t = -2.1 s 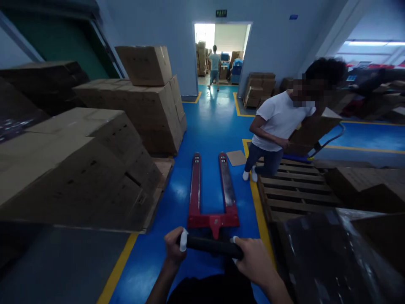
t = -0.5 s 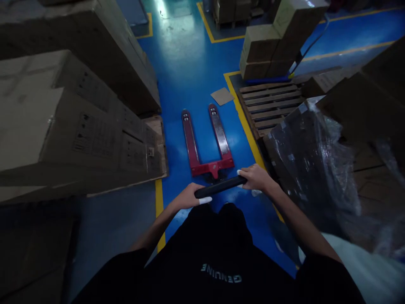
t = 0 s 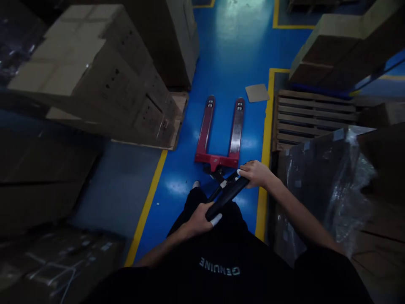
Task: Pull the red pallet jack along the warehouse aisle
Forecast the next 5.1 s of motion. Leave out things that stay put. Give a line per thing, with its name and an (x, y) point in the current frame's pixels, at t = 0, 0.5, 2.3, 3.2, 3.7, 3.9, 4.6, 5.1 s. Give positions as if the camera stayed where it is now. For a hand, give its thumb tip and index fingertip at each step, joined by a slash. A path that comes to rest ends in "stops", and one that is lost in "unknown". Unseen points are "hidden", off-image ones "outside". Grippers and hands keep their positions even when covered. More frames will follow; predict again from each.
red pallet jack: (216, 160) (230, 181) outside outside outside (329, 298) (327, 297) outside
left hand: (221, 218)/(215, 216) (261, 273)/(252, 267) outside outside outside outside outside outside
right hand: (242, 180)/(240, 176) (279, 225)/(278, 221) outside outside outside outside outside unknown

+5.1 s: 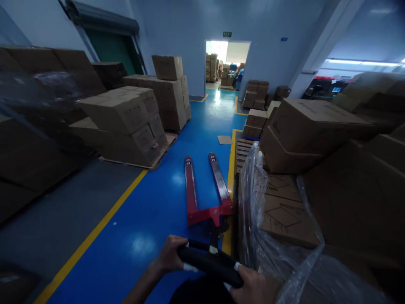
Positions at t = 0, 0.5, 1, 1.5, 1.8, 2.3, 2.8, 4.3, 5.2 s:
red pallet jack: (213, 214) (205, 227) (212, 218) (215, 207) (215, 204) (209, 187) (204, 163) (193, 128) (191, 132)
left hand: (199, 268)/(182, 253) outside (183, 256)/(172, 239) unknown

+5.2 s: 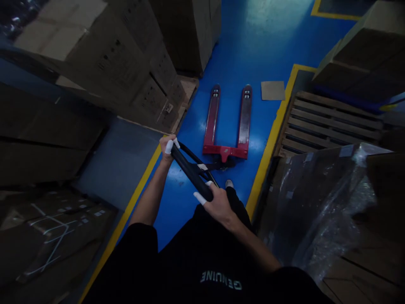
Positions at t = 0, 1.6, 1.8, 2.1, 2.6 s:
red pallet jack: (225, 151) (262, 241) (264, 245) (269, 251) (270, 233)
left hand: (173, 138)/(179, 147) outside/(264, 286) outside/(266, 302) outside (269, 268)/(246, 244)

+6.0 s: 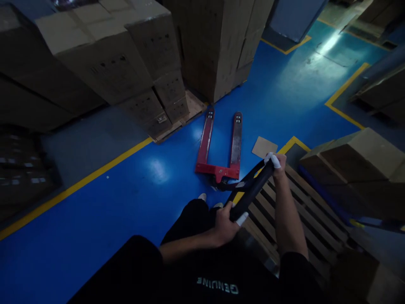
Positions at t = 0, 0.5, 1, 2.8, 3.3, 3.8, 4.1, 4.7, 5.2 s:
red pallet jack: (218, 171) (223, 157) (212, 149) (133, 210) (146, 233) (149, 269) (158, 275) (165, 261) (179, 245)
left hand: (250, 218)/(237, 215) (185, 139)/(186, 150) (197, 107)/(198, 125) unknown
right hand: (271, 153)/(269, 162) (222, 184)/(228, 189) (178, 182)/(186, 176) (95, 263)/(121, 256) (144, 274)/(165, 260) outside outside outside outside

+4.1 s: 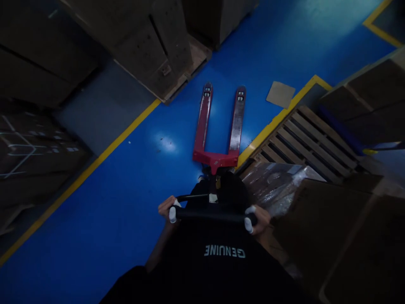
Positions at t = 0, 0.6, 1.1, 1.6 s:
red pallet jack: (215, 160) (219, 149) (230, 136) (230, 129)
left hand: (174, 205)/(177, 212) (179, 168)/(180, 176) (213, 115)/(208, 129) (261, 90)/(244, 106)
right hand: (247, 216)/(247, 216) (242, 194)/(243, 197) (224, 190)/(226, 191) (246, 165)/(246, 175)

